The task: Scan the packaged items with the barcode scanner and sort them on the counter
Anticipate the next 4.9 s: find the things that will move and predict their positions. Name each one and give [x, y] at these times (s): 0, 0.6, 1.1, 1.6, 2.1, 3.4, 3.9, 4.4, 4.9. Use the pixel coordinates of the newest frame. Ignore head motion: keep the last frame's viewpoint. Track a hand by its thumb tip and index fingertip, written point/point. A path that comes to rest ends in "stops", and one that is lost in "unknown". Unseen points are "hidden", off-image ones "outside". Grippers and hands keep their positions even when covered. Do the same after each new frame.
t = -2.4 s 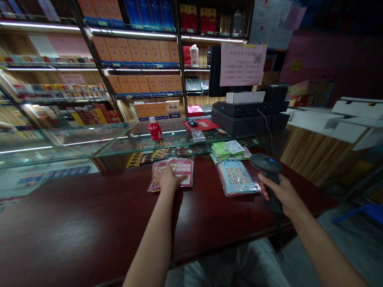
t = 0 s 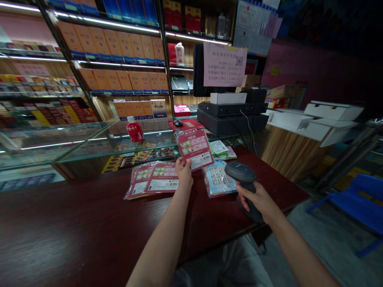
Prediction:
black handheld barcode scanner: [245, 182] [272, 172] [274, 173] [268, 173] [267, 174] [251, 168] [246, 163] [261, 174] [256, 183]
red plastic-wrapped packet: [194, 148] [217, 163] [221, 177] stops
red plastic-wrapped packet: [164, 177] [164, 177] [164, 177] [164, 177] [157, 179] [186, 160] [190, 163] [194, 159] [206, 150]
left hand: [191, 159]/[186, 159] [212, 170]/[204, 168] [214, 181]/[206, 173] [227, 193]/[220, 177] [188, 173]/[178, 167] [179, 164]/[177, 164] [183, 167]/[181, 167] [194, 174]/[189, 164] [201, 164]/[197, 162]
right hand: [235, 186]/[238, 188] [260, 172]/[261, 174] [262, 172]/[263, 175] [256, 173]/[257, 175] [255, 175]/[257, 177] [240, 170]/[243, 173] [236, 165]/[240, 168] [246, 178]/[250, 177] [245, 187]/[246, 186]

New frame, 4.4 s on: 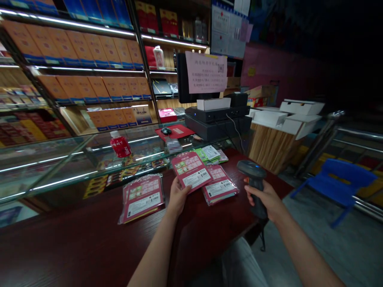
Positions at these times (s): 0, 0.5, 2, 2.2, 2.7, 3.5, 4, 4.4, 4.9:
black handheld barcode scanner: [255, 179] [252, 188] [268, 179] [267, 179] [260, 180] [248, 184] [247, 186] [249, 187] [252, 185]
red plastic-wrapped packet: [191, 171] [201, 160] [217, 180] [217, 183] [217, 183] [214, 188] stops
red plastic-wrapped packet: [144, 197] [144, 197] [144, 197] [144, 197] [144, 197] [142, 196] [144, 198] [140, 200] [167, 176]
left hand: [192, 185]/[185, 175] [198, 174]/[193, 172] [209, 188]/[205, 185] [213, 191]/[206, 188] [215, 199]/[207, 186] [160, 195]/[148, 192] [151, 205]/[129, 202] [138, 205]/[122, 209] [166, 185]/[157, 181]
right hand: [243, 185]/[246, 181] [243, 194]/[243, 192] [256, 181]/[257, 182] [255, 182]/[256, 182] [248, 183]/[250, 182] [236, 189]/[240, 187] [234, 191]/[238, 189] [236, 192]/[240, 190] [240, 191]/[243, 189]

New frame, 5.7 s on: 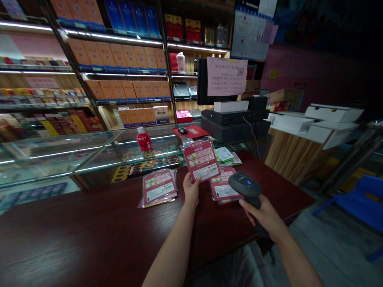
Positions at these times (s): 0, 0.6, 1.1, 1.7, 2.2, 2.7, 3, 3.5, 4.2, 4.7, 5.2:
black handheld barcode scanner: [250, 195] [249, 195] [278, 187] [281, 186] [278, 186] [272, 187] [266, 186] [260, 186] [267, 187] [273, 187] [264, 193]
red plastic-wrapped packet: [201, 161] [201, 162] [223, 176] [227, 181] [228, 181] [228, 186] stops
red plastic-wrapped packet: [159, 186] [159, 186] [159, 186] [159, 186] [159, 186] [159, 186] [159, 187] [164, 186] [171, 185] [187, 167] [205, 157]
left hand: [201, 176]/[196, 173] [202, 176]/[196, 172] [220, 185]/[209, 172] [229, 195]/[216, 184] [233, 201]/[217, 177] [192, 180]/[187, 175] [167, 187]/[152, 184] [170, 188]/[154, 185] [165, 187]/[154, 181] [178, 168]/[175, 170] [205, 172]/[199, 165]
right hand: [239, 200]/[245, 202] [239, 200]/[243, 201] [264, 188]/[266, 190] [267, 187]/[269, 188] [264, 186]/[266, 188] [258, 189]/[261, 190] [251, 189]/[256, 190] [247, 189]/[251, 189] [252, 190]/[256, 190] [259, 190]/[261, 190] [252, 196]/[254, 197]

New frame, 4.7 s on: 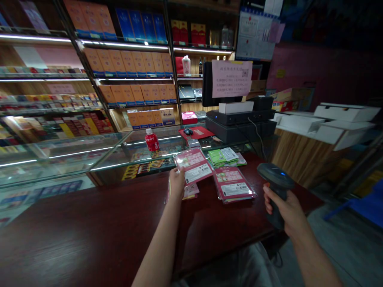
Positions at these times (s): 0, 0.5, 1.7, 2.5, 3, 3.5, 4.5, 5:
black handheld barcode scanner: [277, 186] [268, 191] [278, 188] [276, 188] [278, 190] [273, 190] [266, 189] [268, 190]
red plastic-wrapped packet: [193, 165] [209, 157] [227, 173] [233, 179] [230, 181] stops
light pink sticker packet: [190, 191] [190, 191] [190, 191] [190, 191] [190, 191] [175, 177] [170, 178] [189, 162]
left hand: [184, 166]/[181, 168] [210, 170]/[205, 164] [223, 180]/[216, 171] [239, 196]/[226, 178] [204, 182]/[197, 174] [191, 183]/[178, 177] [166, 179]/[164, 179] [195, 175]/[188, 167]
right hand: [263, 188]/[266, 189] [256, 194]/[258, 195] [264, 190]/[266, 192] [263, 189]/[265, 192] [264, 191]/[266, 193] [259, 191]/[262, 193] [254, 191]/[257, 193] [255, 192]/[257, 193]

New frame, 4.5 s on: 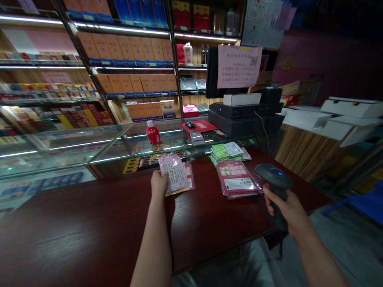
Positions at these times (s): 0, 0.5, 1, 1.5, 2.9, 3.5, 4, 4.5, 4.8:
black handheld barcode scanner: [276, 187] [278, 187] [269, 193] [259, 199] [297, 187] [286, 186] [261, 189] [233, 194] [232, 196]
light pink sticker packet: [174, 173] [197, 157] [203, 158] [202, 159] [239, 173] [242, 173] [239, 177] stops
left hand: [168, 173]/[166, 173] [199, 170]/[191, 161] [207, 174]/[201, 165] [207, 174]/[202, 166] [232, 190]/[224, 175] [235, 192]/[227, 180] [198, 173]/[194, 169] [183, 183]/[164, 183] [182, 183]/[163, 183]
right hand: [263, 188]/[264, 190] [264, 189]/[265, 190] [257, 198]/[258, 198] [249, 206]/[251, 206] [283, 187]/[284, 189] [273, 186]/[273, 187] [250, 192]/[252, 193] [224, 200]/[226, 198] [222, 201]/[225, 200]

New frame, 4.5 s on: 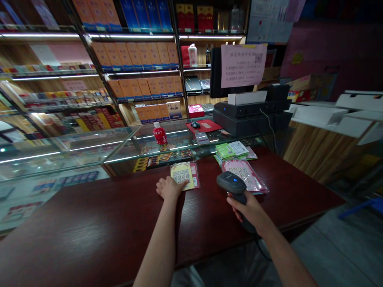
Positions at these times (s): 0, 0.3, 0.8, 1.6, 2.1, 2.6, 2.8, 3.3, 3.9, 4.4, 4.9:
black handheld barcode scanner: [236, 192] [235, 194] [239, 193] [275, 192] [267, 196] [268, 198] [268, 198] [284, 188] [286, 186] [285, 187] [278, 188]
yellow sticker packet: [182, 175] [181, 176] [179, 172] [225, 152] [224, 153] [222, 152] [221, 152] [235, 167] [240, 174] stops
red plastic-wrapped packet: [194, 175] [194, 175] [194, 175] [194, 175] [194, 175] [194, 175] [194, 175] [194, 175] [194, 175] [194, 175] [186, 174]
left hand: [188, 181]/[170, 181] [187, 181]/[169, 181] [175, 174]/[170, 175] [224, 167]/[220, 161] [223, 169]/[220, 162] [221, 170]/[218, 162] [221, 169]/[217, 162] [234, 174]/[226, 169] [245, 194]/[237, 173] [233, 177]/[228, 168] [195, 180]/[178, 174]
right hand: [226, 197]/[230, 196] [225, 198]/[228, 197] [228, 198]/[231, 196] [262, 195]/[262, 193] [254, 199]/[258, 199] [255, 201]/[259, 203] [255, 201]/[259, 204] [269, 190]/[272, 191] [271, 187]/[273, 188] [270, 188]/[272, 189] [264, 190]/[266, 191]

